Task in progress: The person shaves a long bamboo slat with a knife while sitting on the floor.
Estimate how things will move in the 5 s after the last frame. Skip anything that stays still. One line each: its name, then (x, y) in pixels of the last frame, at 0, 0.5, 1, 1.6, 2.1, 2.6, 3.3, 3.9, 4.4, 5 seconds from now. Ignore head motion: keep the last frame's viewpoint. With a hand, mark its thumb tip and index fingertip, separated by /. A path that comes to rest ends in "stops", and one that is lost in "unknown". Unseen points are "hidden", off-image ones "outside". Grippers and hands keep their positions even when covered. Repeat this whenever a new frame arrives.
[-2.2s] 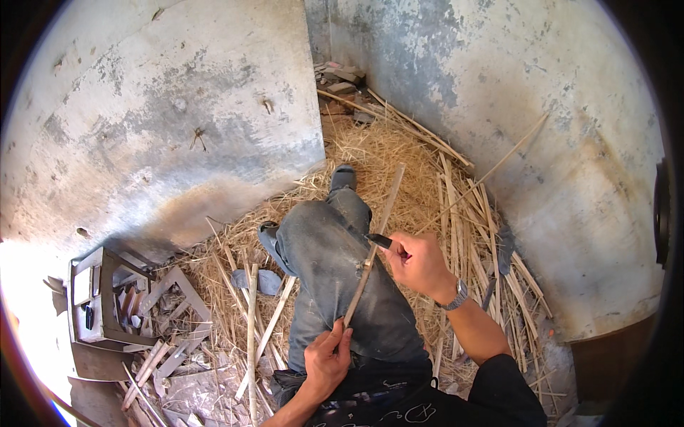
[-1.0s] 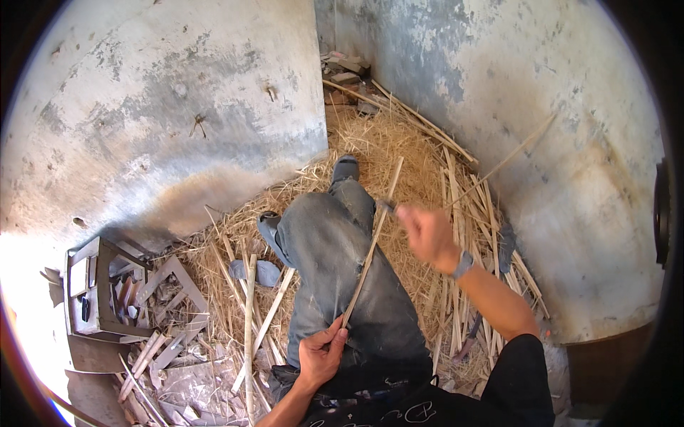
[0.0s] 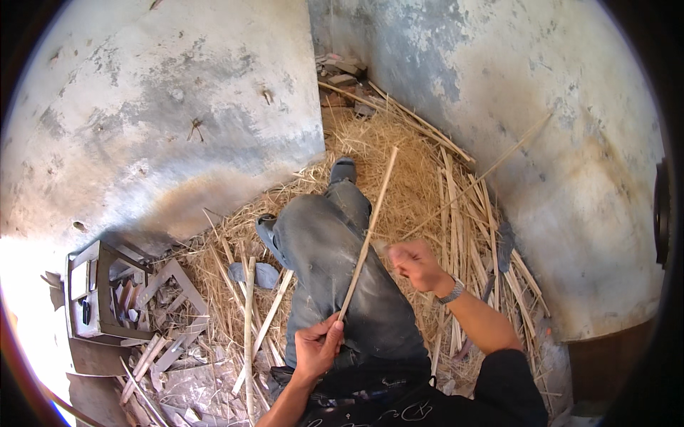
knife with pink handle: (398, 256) (420, 215) (384, 224) (365, 250) (371, 226) (365, 246) (404, 214) (399, 216) (383, 217) (396, 216)
left hand: (340, 324)/(341, 313) (333, 356)/(326, 331) (342, 336)/(336, 314) (339, 336)/(336, 316) (340, 334)/(338, 313) (339, 333)/(333, 312) (333, 334)/(339, 313) (341, 334)/(334, 312) stops
right hand: (385, 260)/(391, 276) (422, 219)/(407, 231) (378, 234)/(394, 241) (367, 246)/(382, 247) (364, 248)/(384, 246) (368, 241)/(385, 244) (383, 225)/(382, 226) (376, 235)/(378, 233) (386, 210)/(393, 225) (399, 223)/(401, 238)

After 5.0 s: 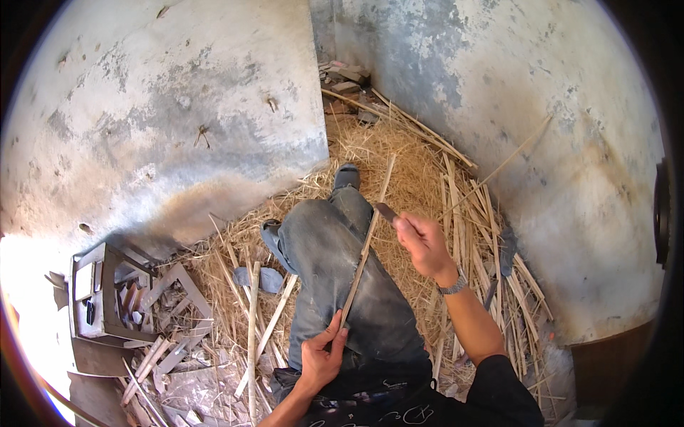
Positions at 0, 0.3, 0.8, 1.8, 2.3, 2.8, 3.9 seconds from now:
knife with pink handle: (395, 219) (390, 233) (380, 256) (388, 209) (384, 182) (390, 169) (380, 222)
right hand: (398, 225)/(400, 240) (375, 237)/(385, 240) (374, 256)/(381, 253) (389, 219)/(389, 227) (388, 181)/(394, 189) (391, 173)/(397, 186) (376, 237)/(385, 246)

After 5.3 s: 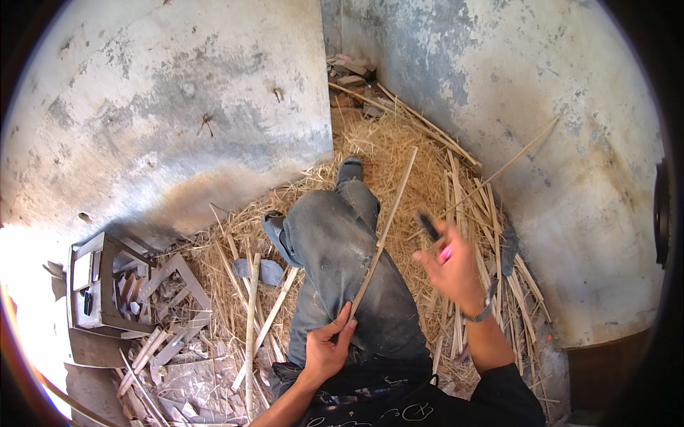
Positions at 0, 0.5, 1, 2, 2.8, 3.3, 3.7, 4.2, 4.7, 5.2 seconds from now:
long bamboo slat: (381, 246) (371, 257) (382, 258) (380, 249) (246, 117) (297, 209) (336, 271) (384, 224) (374, 167) (380, 170)
knife with pink handle: (435, 237) (407, 176) (381, 257) (393, 240) (422, 255) (379, 262) (408, 250) (442, 197) (423, 237) (357, 264)
left hand: (352, 324)/(347, 307) (346, 340)/(339, 320) (351, 334)/(345, 316) (354, 331)/(346, 314) (249, 247)/(256, 241) unknown
right hand: (418, 250)/(429, 249) (412, 180)/(419, 200) (384, 258)/(393, 271) (397, 246)/(403, 261) (412, 272)/(408, 269) (359, 279)/(358, 258) (402, 225)/(394, 213) (434, 179)/(429, 167) (419, 243)/(408, 250) (364, 272)/(385, 267)

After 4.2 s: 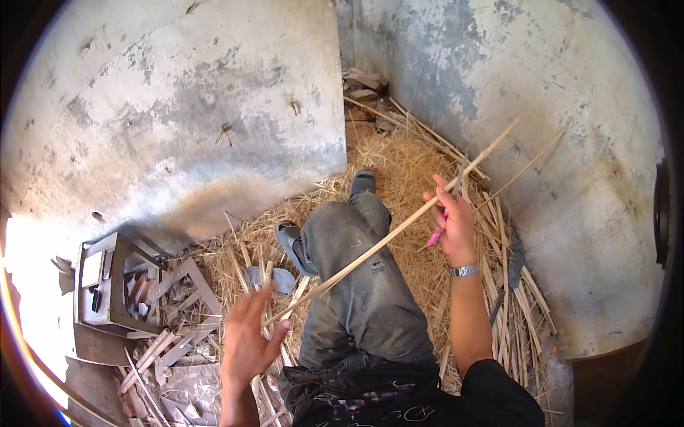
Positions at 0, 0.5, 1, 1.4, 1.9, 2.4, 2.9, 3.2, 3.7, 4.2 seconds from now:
long bamboo slat: (393, 234) (385, 180) (390, 183) (389, 205) (385, 203) (390, 204) (370, 236) (383, 228) (384, 216) (386, 185)
knife with pink handle: (449, 208) (430, 245) (368, 271) (446, 151) (448, 170) (370, 275) (508, 130) (524, 150) (460, 237) (375, 263)
left hand: (286, 314)/(272, 297) (335, 299)/(345, 298) (348, 310)/(348, 298) (311, 351)/(309, 341) (310, 347)/(317, 341) (303, 344)/(310, 338) (249, 355)/(251, 351) (251, 348)/(254, 348) (274, 347)/(286, 349) (335, 319)/(346, 313)
right hand: (441, 191)/(436, 180) (426, 251)/(416, 258) (374, 278)/(394, 275) (449, 155)/(454, 163) (450, 177)/(450, 186) (379, 281)/(404, 273) (507, 123)/(510, 144) (519, 143)/(518, 157) (449, 245)/(452, 240) (383, 265)/(400, 268)

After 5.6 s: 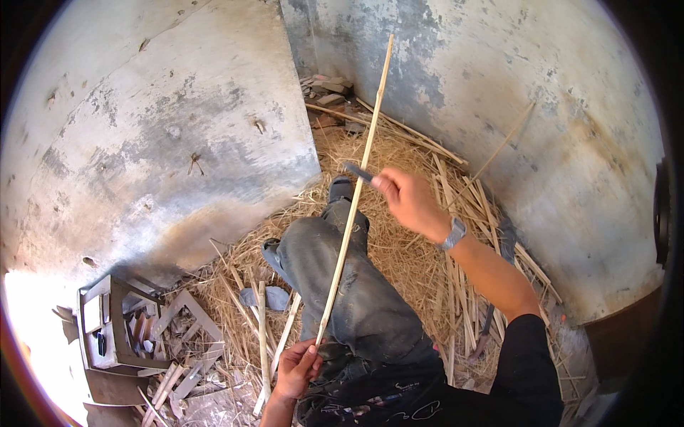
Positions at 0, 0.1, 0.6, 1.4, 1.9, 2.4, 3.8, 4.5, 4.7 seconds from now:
long bamboo slat: (356, 197) (358, 197) (356, 196) (362, 190) (351, 186) (355, 182) (363, 169) (365, 181) (363, 176)
knife with pink handle: (369, 177) (378, 159) (351, 206) (347, 270) (356, 233) (353, 278) (390, 209) (357, 223) (352, 249)
left hand: (313, 348)/(323, 342) (314, 347)/(324, 342) (319, 340)/(332, 336) (323, 334)/(336, 329) (329, 316)/(346, 313) (332, 316)/(344, 311) (327, 310)/(326, 306) stops
right hand: (374, 182)/(386, 191) (379, 166)/(395, 179) (362, 200)/(382, 209) (357, 253)/(377, 256) (360, 236)/(381, 242) (359, 272)/(380, 269) (395, 209)/(400, 225) (362, 228)/(379, 240) (359, 251)/(375, 262)

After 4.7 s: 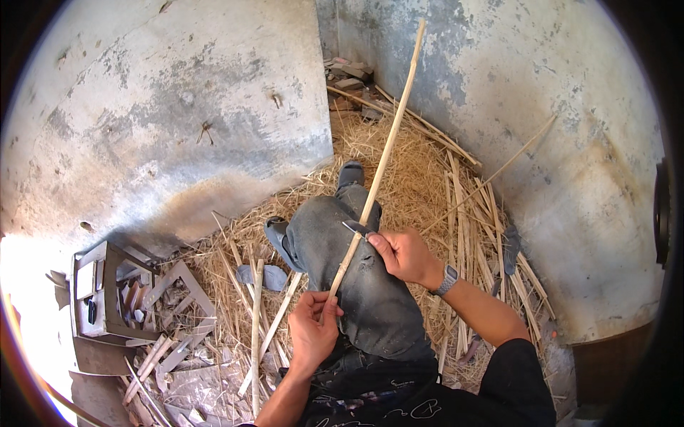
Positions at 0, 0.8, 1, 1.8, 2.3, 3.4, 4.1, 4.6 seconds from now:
long bamboo slat: (384, 162) (377, 152) (387, 153) (396, 154) (395, 148) (362, 134) (275, 265) (358, 240)
knife with pink handle: (363, 237) (359, 216) (355, 249) (365, 226) (355, 257) (399, 257) (427, 262) (463, 207)
left hand: (334, 299)/(331, 299) (335, 288)/(331, 291) (336, 287)/(332, 289) (336, 291)/(330, 293) (337, 289)/(331, 290) (375, 304)/(368, 294) (335, 278)/(326, 238) (332, 316)/(333, 294)
right hand: (371, 240)/(385, 253) (366, 218)/(377, 230) (360, 251)/(378, 261) (375, 229)/(384, 241) (362, 259)/(380, 268) (369, 276)/(381, 269) (434, 255)/(433, 252) (469, 218)/(452, 221)

